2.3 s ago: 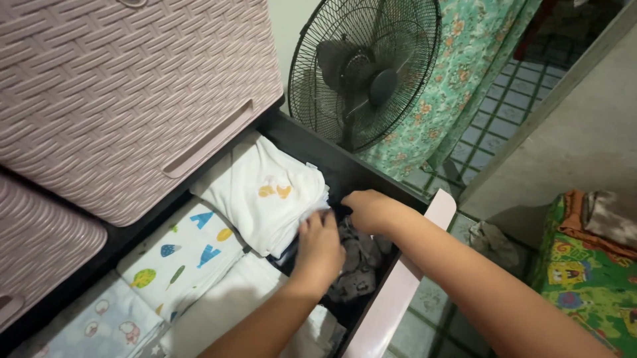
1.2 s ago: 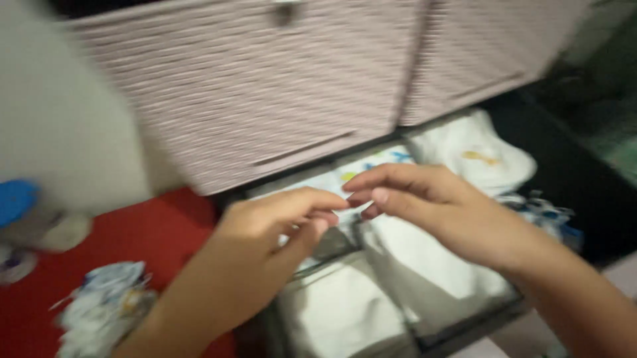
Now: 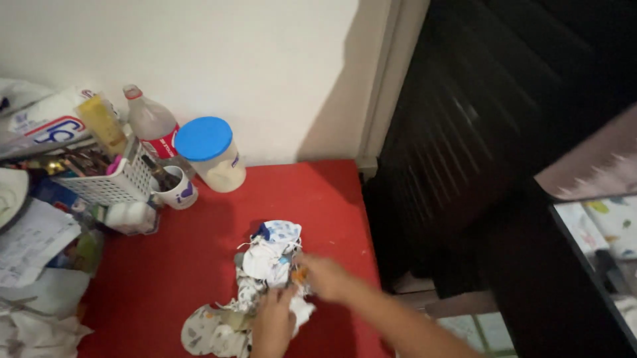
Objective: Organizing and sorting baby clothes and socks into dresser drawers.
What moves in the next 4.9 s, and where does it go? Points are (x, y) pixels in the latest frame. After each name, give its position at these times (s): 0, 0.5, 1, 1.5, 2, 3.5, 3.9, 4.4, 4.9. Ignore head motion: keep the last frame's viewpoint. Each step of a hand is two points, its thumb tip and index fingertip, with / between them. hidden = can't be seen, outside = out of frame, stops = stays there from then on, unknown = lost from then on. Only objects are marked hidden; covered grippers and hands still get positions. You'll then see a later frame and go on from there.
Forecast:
patterned baby mittens bunch with orange cuffs: (300, 277) (328, 281) (311, 273) (325, 286) (298, 296) (312, 311) (314, 313) (312, 310) (320, 310)
left hand: (287, 313)/(294, 285) (250, 312)/(247, 292) (303, 309)/(300, 298) (281, 291)/(281, 287) (276, 283)/(281, 276) (213, 214)/(219, 212) (214, 217)/(220, 215) (270, 266)/(276, 256) (297, 342)/(306, 325)
right hand: (307, 278)/(296, 263) (331, 295)/(335, 279) (324, 276)/(315, 281) (343, 270)/(333, 269) (313, 289)/(302, 286) (329, 296)/(321, 294) (339, 300)/(331, 298) (322, 297)/(309, 297) (334, 304)/(324, 301)

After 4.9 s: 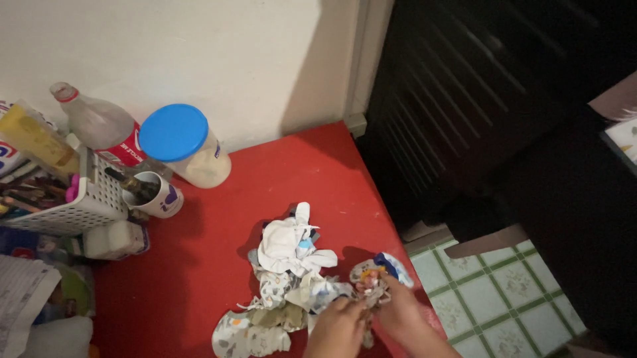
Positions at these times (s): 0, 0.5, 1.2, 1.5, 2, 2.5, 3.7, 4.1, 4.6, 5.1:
patterned baby mittens bunch with orange cuffs: (370, 283) (377, 277) (388, 299) (389, 296) (397, 295) (391, 290) (398, 288) (430, 248) (525, 281) outside
white drawstring baby mittens: (282, 242) (282, 242) (282, 242) (282, 242) (282, 242) (296, 240) (322, 284) (324, 293) hidden hidden
white baby socks with navy heel and toe: (316, 322) (316, 322) (318, 299) (327, 307) (354, 310) (354, 310) hidden hidden hidden hidden
left hand: (362, 321)/(364, 302) (282, 285)/(283, 278) (312, 313)/(304, 288) (321, 312)/(319, 288) (355, 302)/(365, 280) (339, 271)/(334, 254) (346, 305)/(338, 297) (408, 275)/(400, 255) (529, 259)/(510, 248) outside
right hand: (382, 273)/(370, 273) (397, 245)/(380, 265) (400, 280)/(392, 287) (411, 275)/(399, 277) (400, 280)/(389, 286) (394, 273)/(382, 277) (396, 275)/(380, 274) (424, 246)/(394, 241) (539, 274)/(504, 258) outside

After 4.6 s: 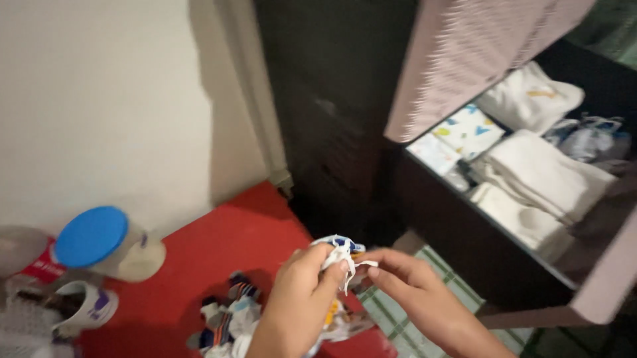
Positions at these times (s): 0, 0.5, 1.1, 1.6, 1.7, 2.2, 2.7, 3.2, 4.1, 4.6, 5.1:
patterned baby mittens bunch with orange cuffs: (336, 283) (614, 228) outside (629, 102) (629, 103) (591, 144) (607, 143) (569, 161) (613, 133) (613, 133) hidden
left hand: (345, 264)/(340, 259) outside/(620, 168) outside (609, 73)/(607, 69) (614, 74)/(609, 71) (564, 128)/(556, 128) (594, 135)/(593, 118) (553, 170)/(550, 160) (602, 105)/(597, 108) (463, 163)/(452, 165) (260, 257)/(263, 257)
right hand: (369, 273)/(352, 267) (628, 182)/(596, 152) outside outside outside (618, 108)/(605, 105) (605, 120)/(583, 116) (600, 160)/(562, 151) outside/(598, 91) (528, 128)/(481, 138) (329, 239)/(316, 237)

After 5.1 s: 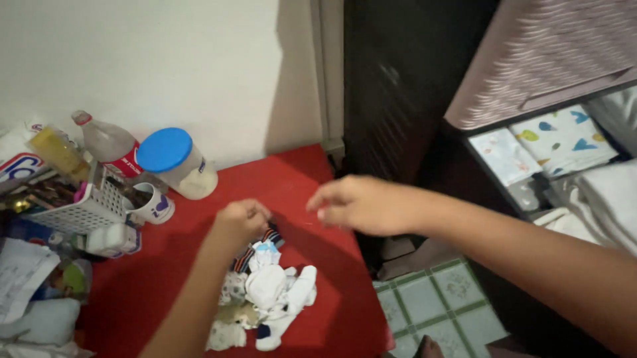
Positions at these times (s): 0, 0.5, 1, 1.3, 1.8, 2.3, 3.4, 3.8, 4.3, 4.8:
white baby socks with light blue cuffs: (264, 254) (263, 257) (260, 245) (261, 247) (269, 247) (205, 283) (170, 330) (160, 323) (208, 302) (275, 318)
white drawstring baby mittens: (267, 286) (267, 286) (267, 286) (267, 286) (267, 286) (261, 290) (293, 258) (301, 273) (329, 257) (342, 278)
left hand: (264, 216)/(268, 217) (258, 256)/(252, 233) (244, 235)/(251, 227) (246, 234)/(254, 227) (260, 257)/(264, 255) (195, 282)/(202, 276) (162, 341)/(169, 332) (149, 329)/(163, 323) (205, 312)/(216, 302) (265, 266)/(263, 257)
right hand: (316, 217)/(309, 212) (271, 251)/(271, 250) (263, 236)/(264, 216) (266, 239)/(264, 240) (288, 227)/(282, 229) (280, 312)/(282, 296) (305, 257)/(303, 242) (313, 248)/(303, 240) (347, 246)/(341, 241) (352, 266)/(347, 264)

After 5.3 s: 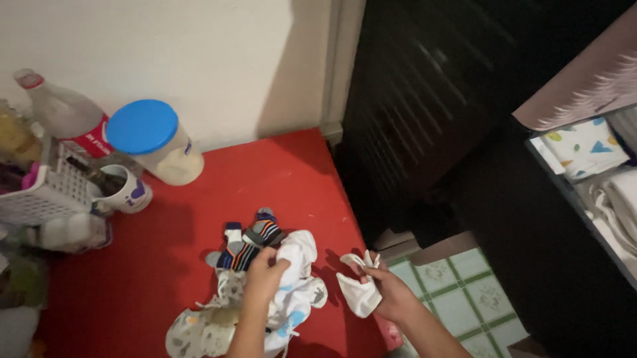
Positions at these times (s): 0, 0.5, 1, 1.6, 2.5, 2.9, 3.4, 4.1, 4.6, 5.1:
white baby socks with light blue cuffs: (292, 288) (295, 296) (292, 316) (292, 316) (292, 316) (271, 313) (265, 317) (276, 310) (333, 313) (349, 305)
white drawstring baby mittens: (359, 285) (335, 315) (353, 302) (368, 293) (355, 309) (345, 315) (334, 320) (341, 348) (349, 353) (346, 340)
left hand: (288, 262)/(283, 258) (283, 264)/(288, 260) (270, 277)/(270, 267) (301, 244)/(288, 249) (283, 310)/(275, 281) (250, 290)/(247, 286) (245, 287)/(245, 282) (281, 318)/(274, 315) (336, 338)/(328, 313) (271, 321)/(265, 282)
right hand: (366, 267)/(366, 254) (320, 276)/(305, 280) (344, 275)/(336, 269) (368, 268)/(361, 262) (353, 278)/(357, 268) (351, 280)/(342, 268) (336, 288)/(324, 274) (337, 308)/(328, 297) (336, 297)/(331, 281) (349, 289)/(348, 270)

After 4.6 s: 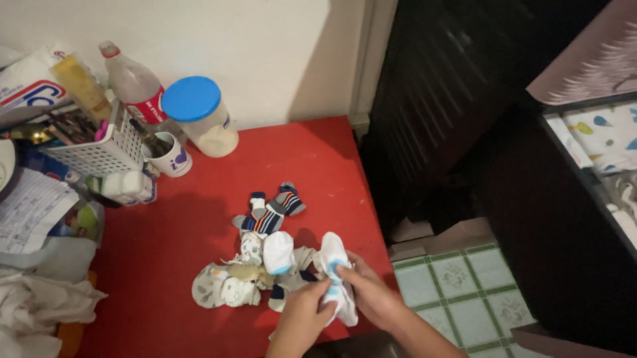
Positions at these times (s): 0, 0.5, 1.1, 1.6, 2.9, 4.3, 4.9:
white baby socks with light blue cuffs: (335, 273) (352, 272) (362, 247) (580, 187) outside outside hidden
white drawstring baby mittens: (346, 308) (343, 300) (363, 289) (508, 266) hidden hidden hidden
left hand: (337, 303)/(332, 281) (281, 286)/(279, 249) (340, 235)/(337, 225) (510, 214)/(495, 156) outside outside (364, 157)/(362, 167)
right hand: (341, 267)/(338, 256) (355, 263)/(356, 249) (364, 249)/(368, 226) (525, 226)/(513, 168) outside outside (391, 151)/(353, 133)

